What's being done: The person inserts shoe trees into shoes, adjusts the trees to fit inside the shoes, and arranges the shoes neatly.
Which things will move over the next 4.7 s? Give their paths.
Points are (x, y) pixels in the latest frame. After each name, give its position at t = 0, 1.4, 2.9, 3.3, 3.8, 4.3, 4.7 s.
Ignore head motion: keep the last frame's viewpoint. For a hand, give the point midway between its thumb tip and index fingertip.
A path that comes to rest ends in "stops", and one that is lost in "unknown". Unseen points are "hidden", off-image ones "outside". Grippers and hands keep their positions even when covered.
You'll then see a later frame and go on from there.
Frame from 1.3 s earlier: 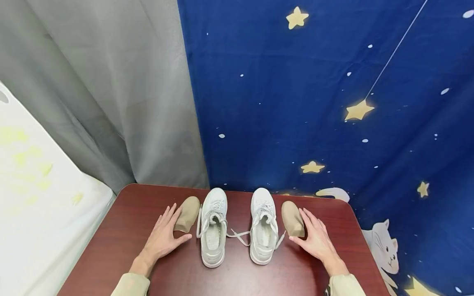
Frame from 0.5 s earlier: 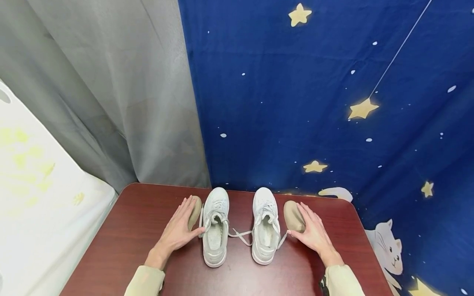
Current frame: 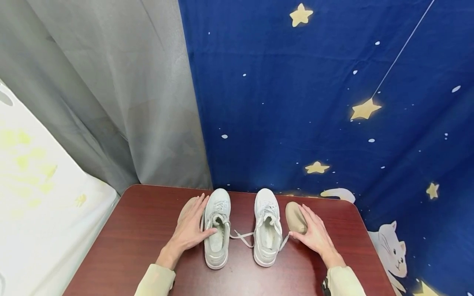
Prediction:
left hand: (207, 215) (236, 216) (249, 222) (252, 221) (255, 223) (259, 223) (260, 224)

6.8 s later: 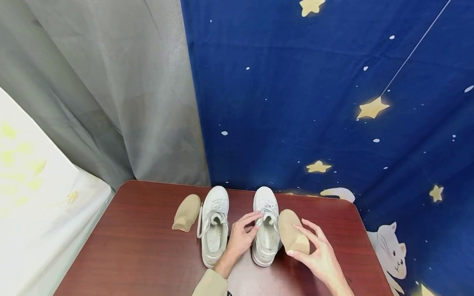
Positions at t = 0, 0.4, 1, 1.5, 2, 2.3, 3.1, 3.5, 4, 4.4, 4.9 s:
beige shoe tree: (293, 232) (290, 237) (281, 247) (277, 250) (274, 248) (273, 247) (271, 244) (272, 244) (271, 241) stops
right hand: (288, 240) (286, 244) (278, 254) (273, 257) (270, 253) (270, 250) (268, 245) (269, 246) (270, 241) (270, 241) (267, 237)

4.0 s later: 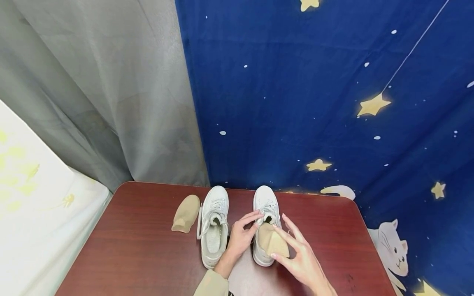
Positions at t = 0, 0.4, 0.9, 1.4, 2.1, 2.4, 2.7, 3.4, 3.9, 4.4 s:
beige shoe tree: (273, 242) (272, 240) (271, 238) (271, 237) (270, 236) (271, 235) (270, 234) (270, 232) stops
right hand: (271, 242) (271, 241) (268, 237) (269, 236) (270, 236) (269, 236) (268, 235) (267, 233) (266, 230) (265, 230)

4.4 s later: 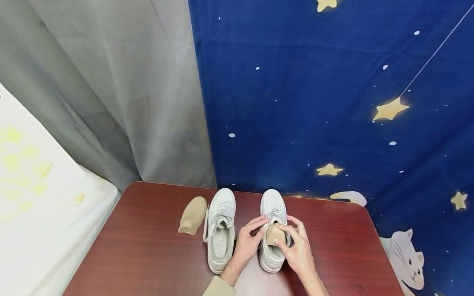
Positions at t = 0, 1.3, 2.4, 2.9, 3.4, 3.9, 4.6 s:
left hand: (263, 226) (263, 226) (263, 228) (264, 225) (262, 226) (255, 231) (248, 231)
right hand: (272, 235) (274, 232) (275, 232) (276, 226) (273, 222) (264, 224) (255, 223)

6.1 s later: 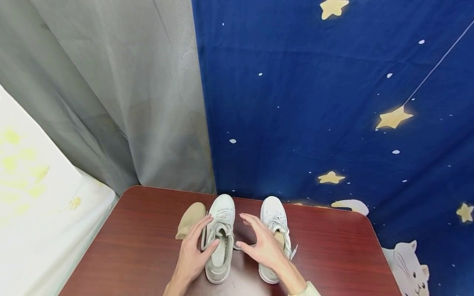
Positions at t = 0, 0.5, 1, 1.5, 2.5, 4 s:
left hand: (211, 231) (208, 232) (203, 232) (199, 230) (193, 232) (187, 231)
right hand: (235, 230) (232, 231) (229, 228) (228, 228) (224, 231) (223, 231)

